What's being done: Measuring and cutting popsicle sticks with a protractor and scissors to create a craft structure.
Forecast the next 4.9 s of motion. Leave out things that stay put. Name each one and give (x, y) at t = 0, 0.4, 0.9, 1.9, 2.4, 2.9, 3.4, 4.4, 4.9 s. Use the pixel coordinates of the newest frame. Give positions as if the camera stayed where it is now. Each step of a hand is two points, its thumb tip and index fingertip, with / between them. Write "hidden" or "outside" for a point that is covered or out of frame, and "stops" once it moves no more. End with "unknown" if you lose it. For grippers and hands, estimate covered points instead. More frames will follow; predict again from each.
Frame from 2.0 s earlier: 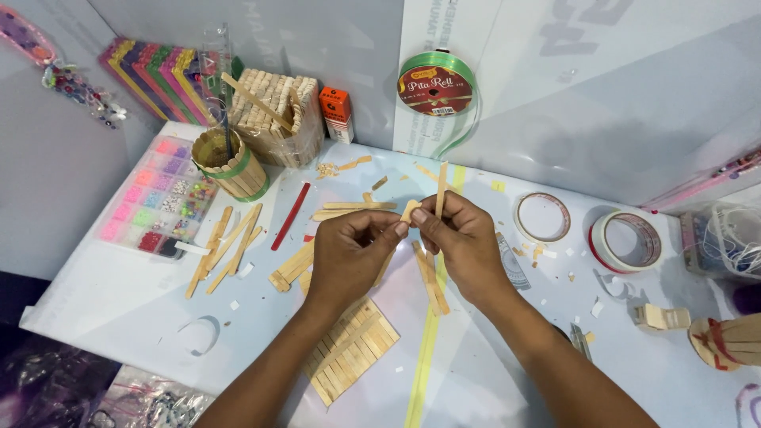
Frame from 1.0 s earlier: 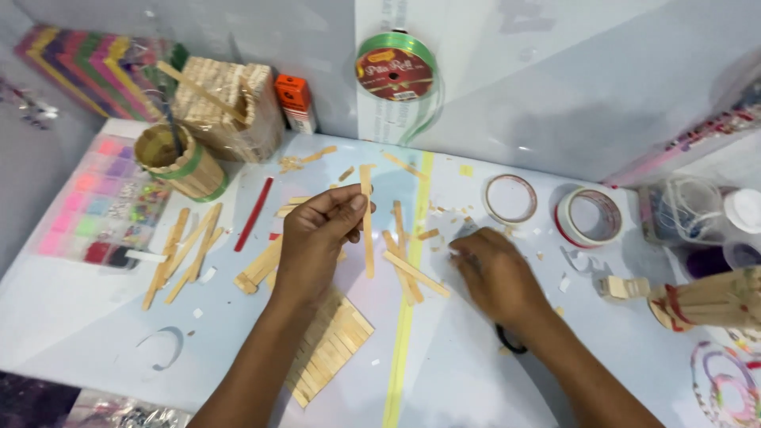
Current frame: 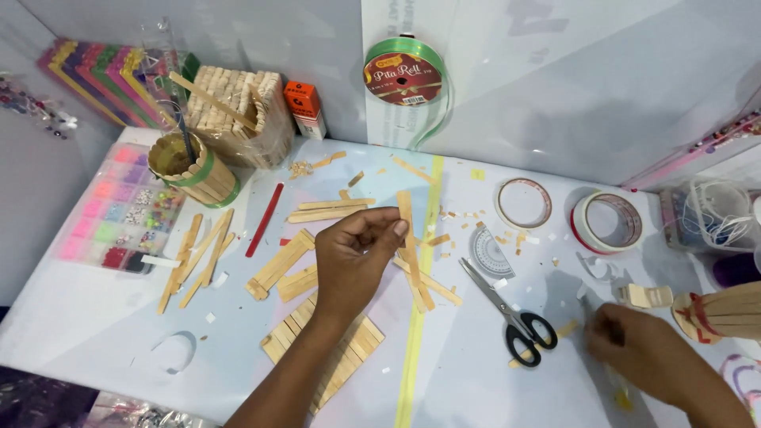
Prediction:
yellow utility knife: (608, 363) (535, 291) (462, 245) (484, 263) (508, 258) (553, 238) (557, 235) (531, 262) (548, 253)
trimmed wooden popsicle stick: (409, 241) (410, 245) (402, 247) (420, 267) (428, 274) (440, 277) (440, 274) (435, 277) (438, 286)
left hand: (403, 225)/(401, 214) (406, 232)/(409, 222) (393, 227)/(402, 217) (418, 256)/(425, 232) (425, 255)/(436, 245) (437, 262)/(438, 246) (439, 262)/(440, 245) (432, 259)/(440, 245) (440, 269)/(448, 257)
right hand: (590, 339)/(598, 348) (527, 276)/(508, 274) (494, 251)/(473, 235) (478, 280)/(472, 252) (496, 264)/(484, 239) (527, 248)/(519, 225) (518, 248)/(510, 224) (493, 269)/(479, 252) (505, 264)/(493, 244)

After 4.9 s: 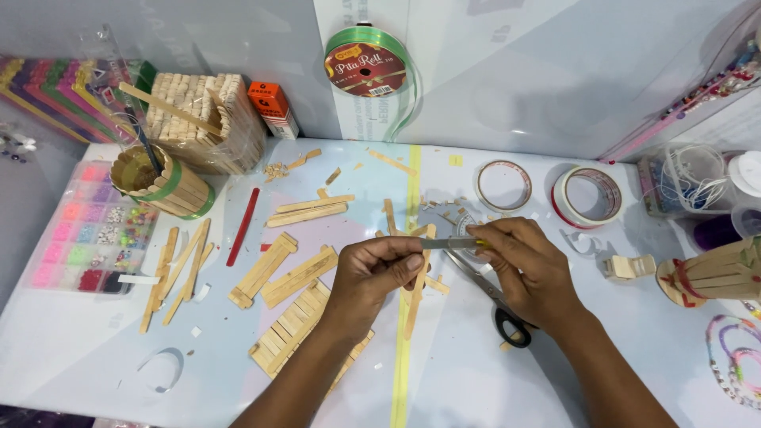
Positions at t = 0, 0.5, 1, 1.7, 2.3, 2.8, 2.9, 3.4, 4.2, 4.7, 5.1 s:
yellow utility knife: (476, 244) (464, 255) (471, 250) (493, 236) (474, 251) (486, 243) (494, 237) (484, 249) (490, 246) (513, 225) (520, 246)
trimmed wooden popsicle stick: (420, 278) (415, 274) (416, 276) (418, 281) (417, 278) (418, 290) (419, 291) (421, 285) (422, 289) (438, 288) (449, 295)
left hand: (419, 261)/(427, 247) (413, 254)/(422, 240) (416, 256)/(424, 243) (417, 262)/(427, 248) (415, 258)/(426, 247) (419, 263)/(430, 251) (422, 264)/(431, 253) (423, 266)/(435, 254) (422, 268)/(433, 258) (438, 271)/(437, 255) (454, 279)/(456, 271)
right hand: (485, 249)/(470, 230) (477, 255)/(459, 239) (481, 250)/(464, 233) (503, 239)/(486, 221) (482, 252)/(469, 233) (495, 243)/(481, 228) (501, 240)/(487, 225) (492, 249)/(478, 233) (496, 244)/(483, 230) (510, 229)/(497, 220) (481, 238)/(472, 248)

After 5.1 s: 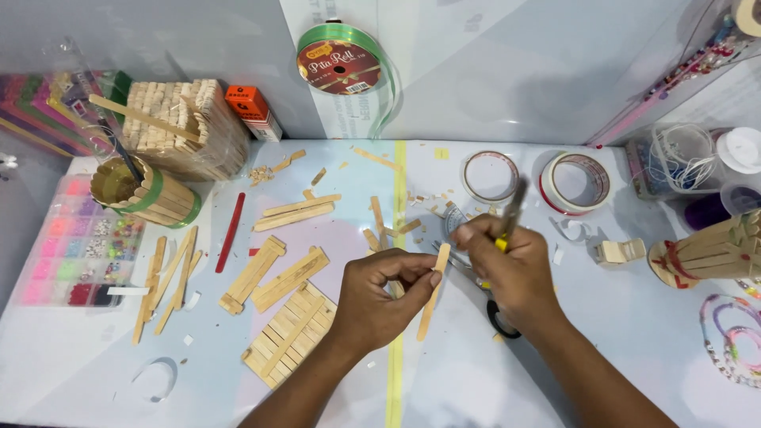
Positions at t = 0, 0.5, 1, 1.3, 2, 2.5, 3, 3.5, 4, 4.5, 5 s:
yellow utility knife: (503, 238) (462, 267) (453, 273) (485, 242) (508, 238) (472, 251) (461, 258) (465, 259) (459, 262) (462, 259) (454, 268)
trimmed wooden popsicle stick: (433, 291) (415, 263) (409, 265) (408, 241) (418, 236) (419, 241) (420, 252) (415, 250) (411, 258) (413, 255) (407, 263)
plain wooden popsicle stick: (410, 281) (410, 281) (410, 281) (410, 281) (410, 281) (410, 281) (382, 289) (386, 283) (384, 282) (378, 279) (375, 280)
left hand: (437, 275)/(439, 266) (409, 253)/(404, 238) (392, 240)/(393, 236) (377, 236)/(378, 233) (378, 236)/(382, 240) (366, 250)/(365, 237) (378, 262)/(364, 257) (383, 241)/(385, 236) (389, 238)/(386, 226) (383, 234)/(376, 211) (385, 232)/(373, 207)
right hand: (465, 232)/(456, 242) (428, 286)/(425, 276) (421, 294)/(417, 286) (446, 258)/(440, 252) (462, 240)/(455, 234) (445, 265)/(439, 257) (443, 275)/(437, 268) (439, 275)/(432, 268) (434, 287)/(429, 281) (434, 283)/(430, 276) (425, 291)/(418, 282)

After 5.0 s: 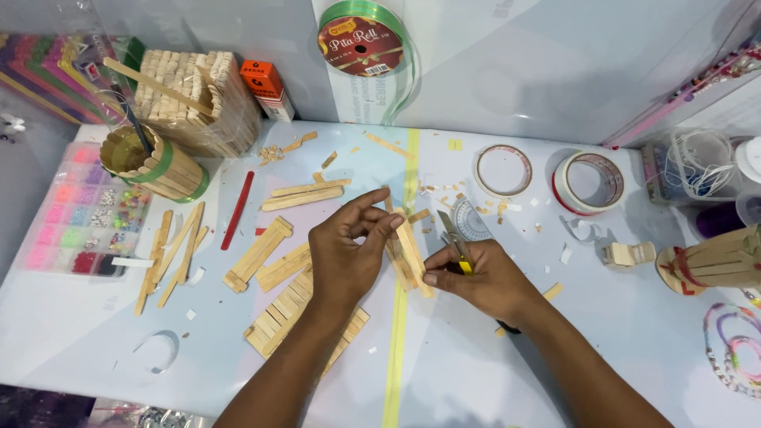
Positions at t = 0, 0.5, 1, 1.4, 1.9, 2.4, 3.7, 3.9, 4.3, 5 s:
yellow utility knife: (463, 259) (464, 262) (466, 263) (467, 262) (471, 272) (472, 272) (469, 278) (460, 284) (467, 271) (489, 250)
trimmed wooden popsicle stick: (415, 251) (422, 255) (420, 257) (411, 237) (413, 230) (414, 231) (419, 229) (419, 227) (416, 227) (413, 224)
plain wooden popsicle stick: (410, 254) (418, 255) (420, 259) (411, 238) (412, 231) (413, 232) (418, 230) (418, 228) (416, 228) (413, 225)
left hand: (397, 217)/(387, 191) (414, 224)/(428, 215) (411, 229)/(429, 228) (404, 217)/(419, 213) (403, 214)/(417, 209) (404, 216)/(418, 210) (408, 225)/(419, 212) (415, 225)/(423, 221) (411, 223)/(418, 225) (399, 213)/(408, 215)
right hand: (432, 280)/(425, 271) (436, 279)/(430, 277) (431, 284)/(426, 281) (427, 283)/(429, 258) (433, 259)/(430, 247) (432, 261)/(428, 249) (442, 251)/(444, 246) (449, 247)/(447, 241) (443, 247)/(442, 237) (444, 256)/(442, 248)

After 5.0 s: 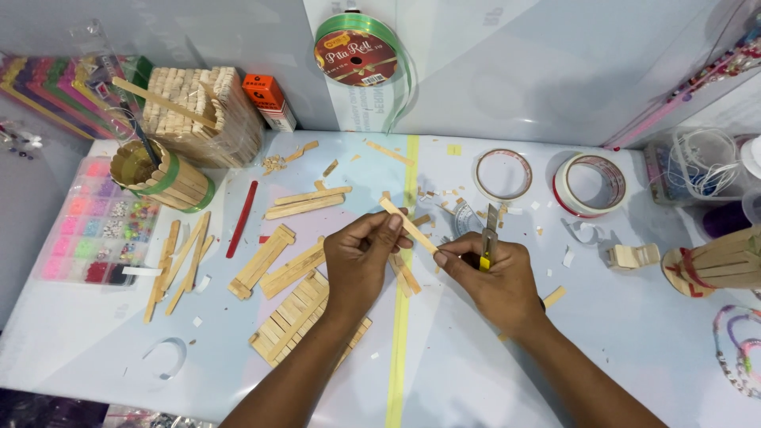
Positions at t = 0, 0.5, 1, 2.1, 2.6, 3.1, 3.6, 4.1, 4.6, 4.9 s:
yellow utility knife: (486, 253) (485, 247) (485, 248) (479, 252) (469, 267) (494, 252) (506, 240) (507, 238) (506, 234) (510, 232)
trimmed wooden popsicle stick: (410, 228) (409, 230) (411, 229) (416, 233) (419, 233) (455, 239) (455, 232) stops
plain wooden popsicle stick: (410, 229) (410, 231) (411, 230) (419, 234) (397, 233) (415, 242) (199, 238) (185, 251) stops
left hand: (395, 218)/(405, 220) (387, 211)/(390, 207) (402, 222)/(403, 220) (410, 231)/(420, 213) (408, 233)/(389, 260) (421, 242)/(423, 239) (172, 234)/(189, 225) (306, 206)/(310, 204) stops
right hand: (442, 259)/(440, 252) (436, 257)/(433, 253) (436, 259)/(432, 254) (435, 270)/(433, 263) (431, 267)/(437, 268) (445, 251)/(451, 258) (456, 240)/(455, 231) (458, 239)/(458, 230) stops

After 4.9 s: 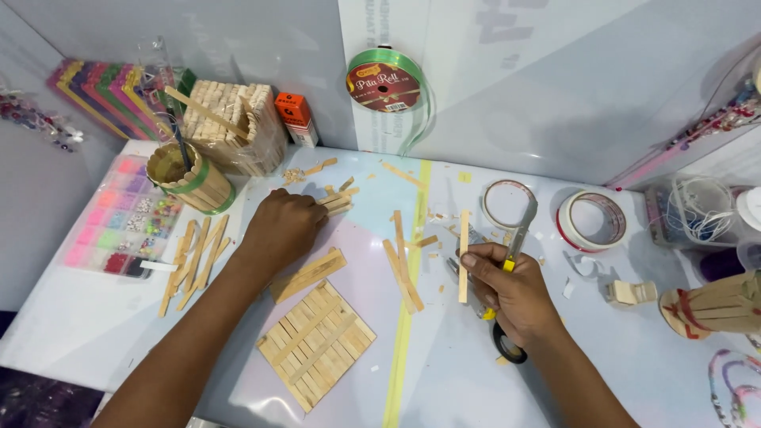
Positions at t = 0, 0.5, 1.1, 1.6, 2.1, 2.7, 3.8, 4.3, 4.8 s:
yellow utility knife: (511, 259) (503, 268) (500, 270) (497, 269) (496, 268) (495, 268) (512, 256) (487, 269) (482, 273)
trimmed wooden popsicle stick: (464, 257) (453, 261) (450, 263) (447, 265) (451, 268) (452, 272) (472, 262) (453, 274) (446, 275)
wooden popsicle stick: (333, 199) (406, 235) (445, 265) (443, 263) (446, 266) (448, 268) (437, 293) (446, 265) (441, 268)
left hand: (316, 219)/(320, 219) (410, 234)/(406, 224) (448, 264)/(445, 246) (448, 263)/(449, 249) (446, 266)/(448, 252) (450, 270)/(446, 261) (434, 292)/(437, 286) (451, 262)/(452, 251) (438, 260)/(442, 254)
right hand: (467, 260)/(461, 255) (453, 272)/(452, 267) (451, 275)/(450, 267) (448, 277)/(446, 268) (447, 282)/(447, 276) (447, 288)/(448, 279) (465, 274)/(468, 269) (445, 287)/(449, 283) (444, 284)/(443, 277)

